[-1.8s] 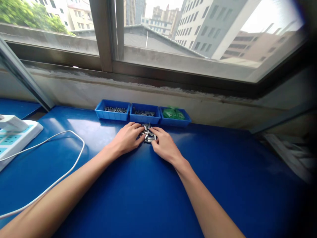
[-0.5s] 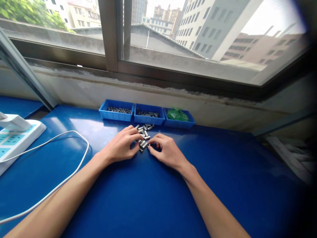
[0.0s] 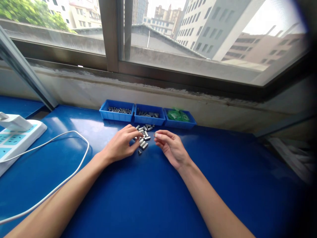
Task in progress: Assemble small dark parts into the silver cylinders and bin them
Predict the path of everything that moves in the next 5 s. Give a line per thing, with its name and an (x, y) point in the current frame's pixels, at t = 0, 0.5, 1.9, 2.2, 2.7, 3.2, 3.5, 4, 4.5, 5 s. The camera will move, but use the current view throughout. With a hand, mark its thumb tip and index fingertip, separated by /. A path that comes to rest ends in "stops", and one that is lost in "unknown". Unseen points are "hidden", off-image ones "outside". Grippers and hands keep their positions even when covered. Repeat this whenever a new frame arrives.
small dark metal part: (155, 136) (147, 125) (134, 118) (142, 120) (131, 110) hidden hidden hidden hidden hidden
small dark metal part: (140, 152) (140, 152) (140, 152) (140, 152) (140, 152) (140, 152) (142, 151) (144, 148) (146, 128) (123, 108)
left hand: (139, 139)/(145, 138) (130, 129)/(134, 128) (123, 128)/(129, 126) (125, 130)/(132, 129) (127, 131)/(133, 129) (132, 134)/(138, 134) (135, 137)/(141, 137) (134, 136)/(141, 136) (132, 133)/(138, 132) (121, 123)/(126, 121)
right hand: (156, 136)/(156, 133) (148, 124)/(149, 122) (136, 118)/(138, 116) (144, 121)/(146, 119) (130, 108)/(132, 108) (143, 131)/(141, 128) (144, 154)/(144, 152) (145, 149)/(146, 147) (149, 128)/(150, 126) (125, 106)/(128, 107)

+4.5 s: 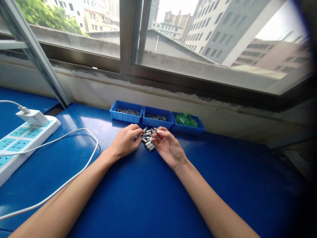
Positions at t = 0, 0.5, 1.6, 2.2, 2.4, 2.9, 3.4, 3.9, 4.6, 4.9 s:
small dark metal part: (157, 131) (135, 110) hidden hidden hidden hidden hidden hidden hidden hidden
small dark metal part: hidden hidden (142, 134) (141, 117) (138, 112) hidden hidden hidden hidden hidden
left hand: (141, 135)/(146, 135) (129, 124)/(134, 123) (134, 129)/(139, 129) (136, 131)/(141, 129) (138, 132)/(143, 129) (146, 137)/(147, 135) (148, 135)/(146, 137) (145, 136)/(148, 138) (147, 134)/(145, 136) (146, 131)/(146, 133)
right hand: (158, 131)/(160, 129) (135, 108)/(137, 109) (144, 135)/(144, 129) (141, 116)/(146, 115) (138, 111)/(141, 109) (156, 133)/(157, 132) (157, 138)/(159, 138) (158, 139)/(159, 139) (159, 139)/(159, 138) (160, 138)/(160, 138)

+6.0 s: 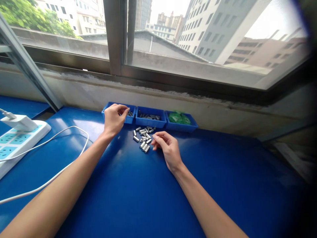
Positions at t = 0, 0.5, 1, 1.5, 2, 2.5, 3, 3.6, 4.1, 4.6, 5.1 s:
small dark metal part: hidden hidden (143, 138) (144, 129) (128, 110) hidden hidden hidden hidden hidden hidden
small dark metal part: hidden hidden hidden hidden hidden hidden hidden (146, 134) (143, 129) (129, 108) hidden
left hand: (129, 108)/(129, 109) (141, 141)/(144, 141) (141, 139)/(143, 141) (144, 130)/(145, 131) (131, 109)/(128, 110) (138, 126)/(140, 125) (140, 140)/(150, 140) (145, 137)/(150, 136) (144, 129)/(145, 121) (132, 107)/(130, 106) (142, 134)/(147, 137)

